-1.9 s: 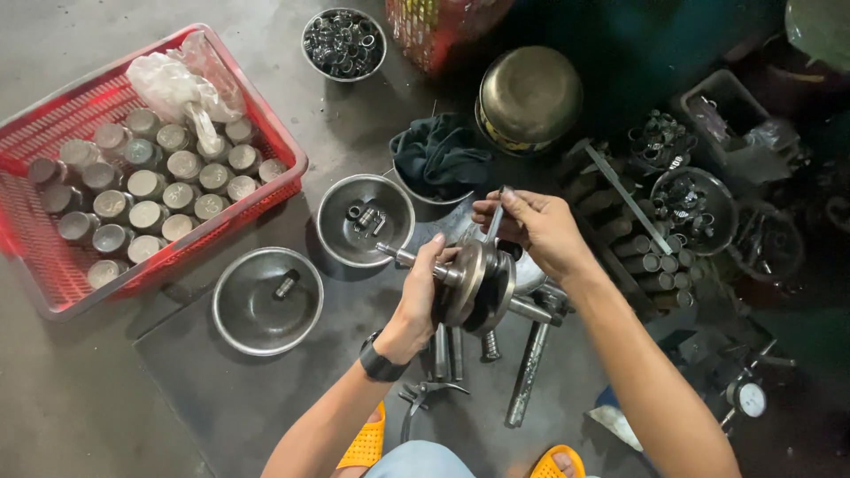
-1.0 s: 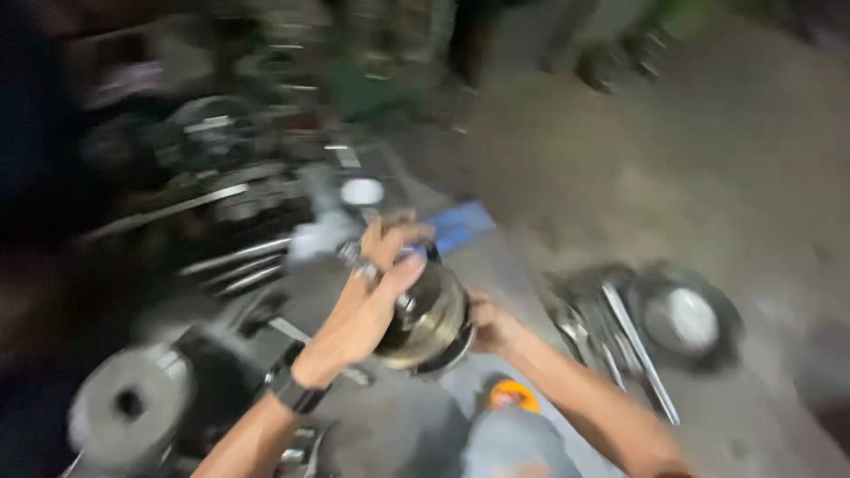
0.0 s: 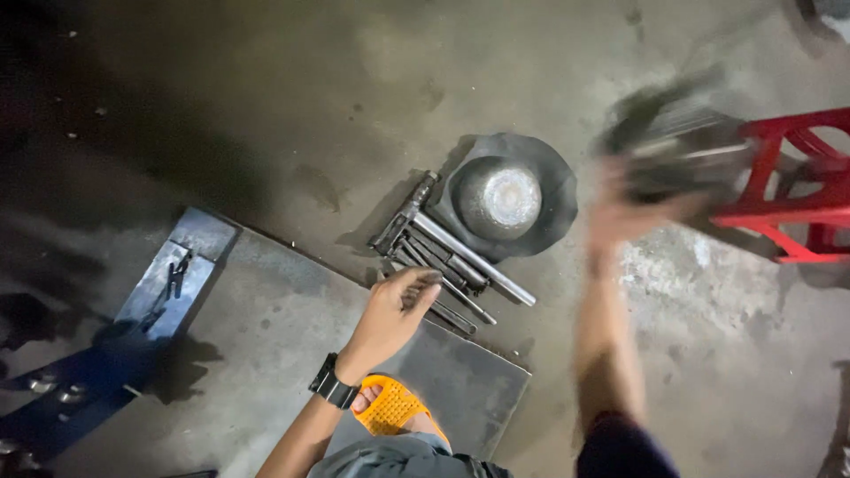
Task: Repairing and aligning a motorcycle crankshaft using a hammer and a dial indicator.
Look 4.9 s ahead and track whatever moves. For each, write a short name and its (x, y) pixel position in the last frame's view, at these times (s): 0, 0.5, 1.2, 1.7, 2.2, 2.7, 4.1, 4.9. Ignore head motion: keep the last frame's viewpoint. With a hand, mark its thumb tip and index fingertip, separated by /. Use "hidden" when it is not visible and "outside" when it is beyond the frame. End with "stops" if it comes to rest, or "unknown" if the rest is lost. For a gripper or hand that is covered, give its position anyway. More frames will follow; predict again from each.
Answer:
steel motorcycle crankshaft: (677, 153) (388, 257) outside outside outside outside stops
blue metal truing stand: (126, 332) (126, 332) (126, 332) (126, 332) (126, 332) (126, 332) (180, 319) (172, 326)
white plastic piece: (132, 381) (132, 381) (132, 381) (132, 381) (132, 381) (132, 381) (162, 367) (176, 443)
left hand: (438, 287)/(439, 275) (339, 267)/(330, 248) outside/(111, 470) outside outside outside/(37, 477) (187, 384)/(105, 378) outside/(134, 472)
right hand: (554, 181)/(615, 154) (405, 299)/(410, 220) outside outside outside outside (262, 284)/(208, 256) (264, 426)/(252, 422)

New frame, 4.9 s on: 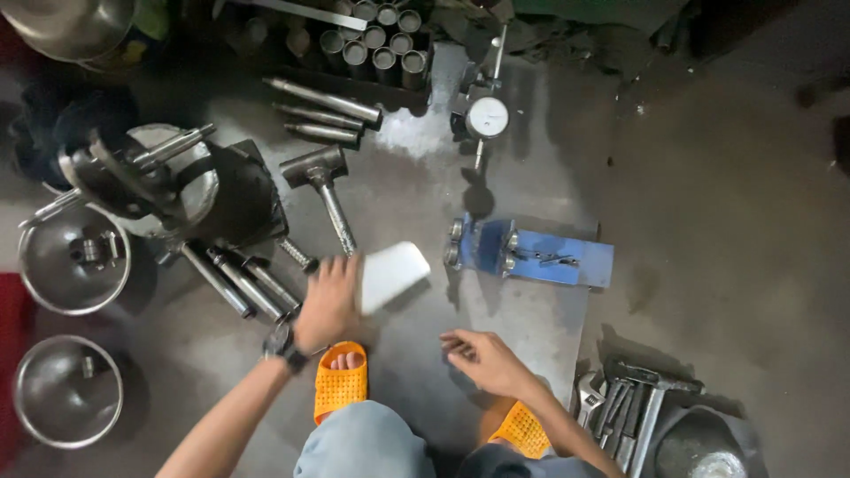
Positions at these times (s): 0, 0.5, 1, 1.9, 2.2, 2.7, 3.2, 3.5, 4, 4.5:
steel motorcycle crankshaft: (117, 179) (117, 179) (117, 179) (267, 227) (471, 256) (483, 246) (471, 253) stops
white plastic piece: (392, 275) (387, 231) stops
left hand: (368, 320)/(363, 252) (317, 253)/(292, 214) (130, 210)/(74, 203) (231, 219)/(234, 206) (475, 259)/(486, 235) (490, 254)/(501, 233) (426, 328)/(460, 314) (415, 259)/(419, 245) (422, 239)/(438, 230) (420, 236)/(437, 232)
right hand: (450, 357)/(442, 339) (401, 312)/(389, 291) (324, 260)/(316, 244) (515, 211)/(511, 190) (544, 264)/(535, 244) (534, 252)/(531, 243) (549, 246)/(530, 250) (504, 257)/(496, 262) (523, 263)/(528, 263) (537, 270)/(559, 265)

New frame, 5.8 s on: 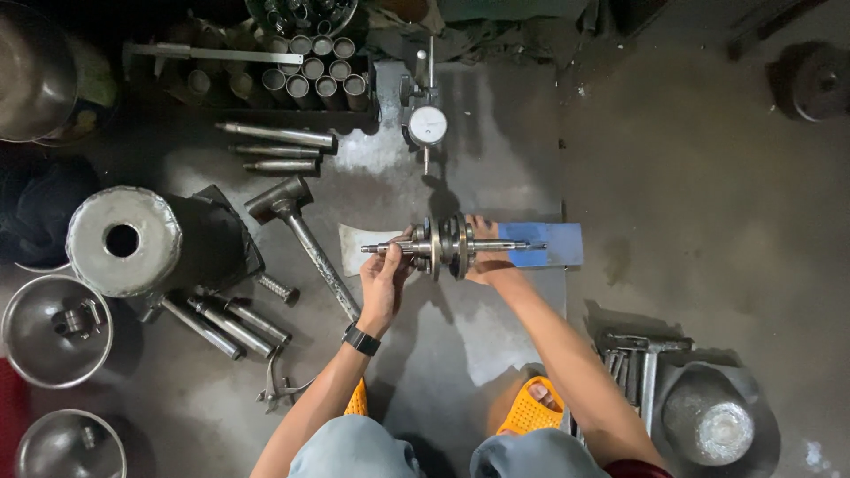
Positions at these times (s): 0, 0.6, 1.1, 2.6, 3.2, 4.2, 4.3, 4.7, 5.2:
steel motorcycle crankshaft: (448, 247) (450, 248) (449, 249) (450, 246) (450, 245) (451, 245) (450, 247) (451, 245) (457, 263)
left hand: (393, 246)/(407, 234) (398, 249)/(410, 236) (396, 247)/(410, 236) (403, 253)/(408, 239) (404, 252)/(409, 239) (403, 256)/(407, 241) (403, 255)/(406, 240) (404, 253)/(408, 240) (407, 269)/(400, 244)
right hand: (460, 271)/(461, 220) (465, 270)/(461, 220) (519, 223)/(511, 223) (502, 251)/(500, 237) (501, 257)/(502, 240) (488, 249)/(492, 247) (493, 240)/(496, 241) (508, 234)/(508, 253) (518, 256)/(524, 275)

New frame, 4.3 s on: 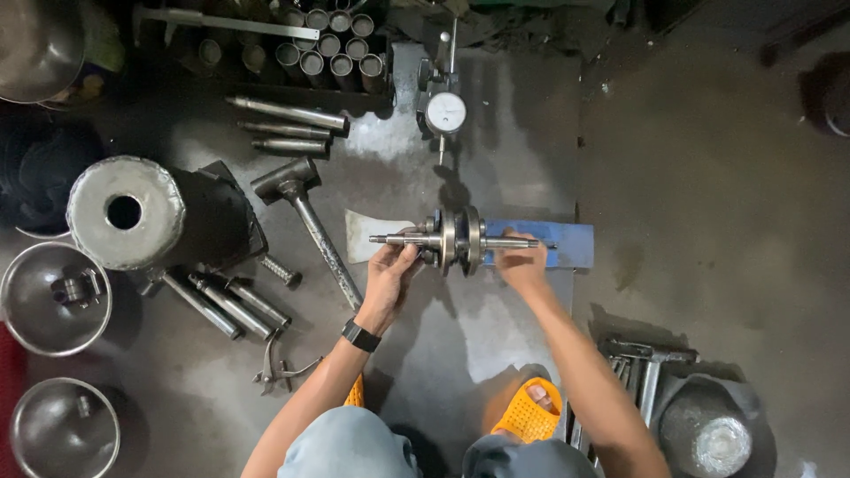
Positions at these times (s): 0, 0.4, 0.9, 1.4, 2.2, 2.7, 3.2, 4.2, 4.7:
steel motorcycle crankshaft: (460, 242) (462, 240) (468, 260) (447, 307) (473, 292) (458, 257) (458, 247) (463, 248) (465, 246)
left hand: (412, 248)/(416, 233) (413, 246)/(418, 232) (416, 263)/(410, 236) (425, 259)/(466, 251) (409, 257)/(413, 227) (415, 257)/(418, 234) (414, 248)/(421, 233) (427, 261)/(422, 238) (388, 248)/(395, 242)
right hand: (504, 238)/(507, 239) (521, 233)/(520, 252) (531, 257)/(535, 277) (490, 305)/(476, 271) (506, 285)/(515, 260) (471, 259)/(473, 240) (468, 260)/(468, 240) (512, 255)/(511, 247) (522, 232)/(513, 242)

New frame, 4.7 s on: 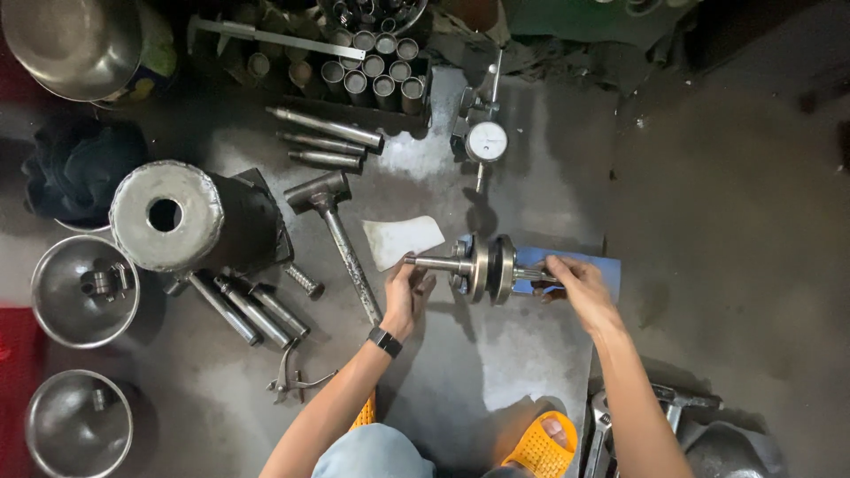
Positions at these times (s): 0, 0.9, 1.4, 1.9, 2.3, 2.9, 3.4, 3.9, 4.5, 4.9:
steel motorcycle crankshaft: (489, 268) (489, 269) (488, 267) (523, 324) (624, 365) outside outside (514, 287) (485, 272) (486, 273)
left hand: (410, 264)/(418, 259) (459, 295)/(453, 261) (446, 273)/(445, 263) (471, 270)/(493, 278) (663, 315)/(658, 323) outside (644, 456)/(638, 432) (462, 281)/(467, 261) (438, 274)/(442, 266) (443, 280)/(440, 260)
right hand: (549, 259)/(538, 268) (546, 268)/(537, 263) (543, 271)/(537, 269) (572, 331)/(551, 278) (655, 394)/(645, 364) outside outside (576, 327)/(578, 294) (535, 286)/(533, 269) (538, 284)/(536, 266)

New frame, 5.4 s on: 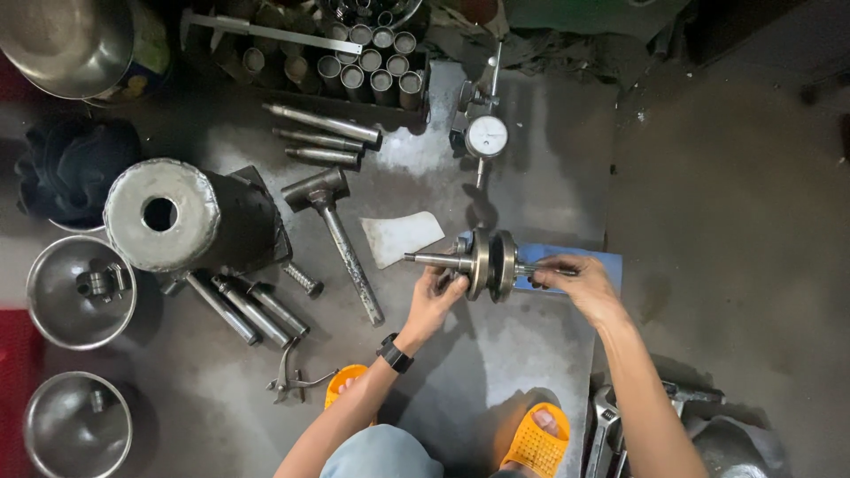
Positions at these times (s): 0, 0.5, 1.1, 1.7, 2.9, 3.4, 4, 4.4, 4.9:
steel motorcycle crankshaft: (490, 264) (488, 265) (490, 265) (489, 265) (503, 305) (529, 315) (841, 476) outside outside
left hand: (463, 284)/(454, 254) (464, 282)/(455, 254) (461, 282)/(453, 255) (461, 282)/(453, 255) (439, 268)/(460, 264) (478, 254)/(507, 268) outside/(727, 440) outside (669, 451)/(669, 422)
right hand: (537, 277)/(538, 269) (544, 263)/(540, 266) (537, 283)/(537, 264) (547, 265)/(541, 273) (574, 339)/(563, 322) (583, 366)/(569, 272) (801, 473)/outside outside outside

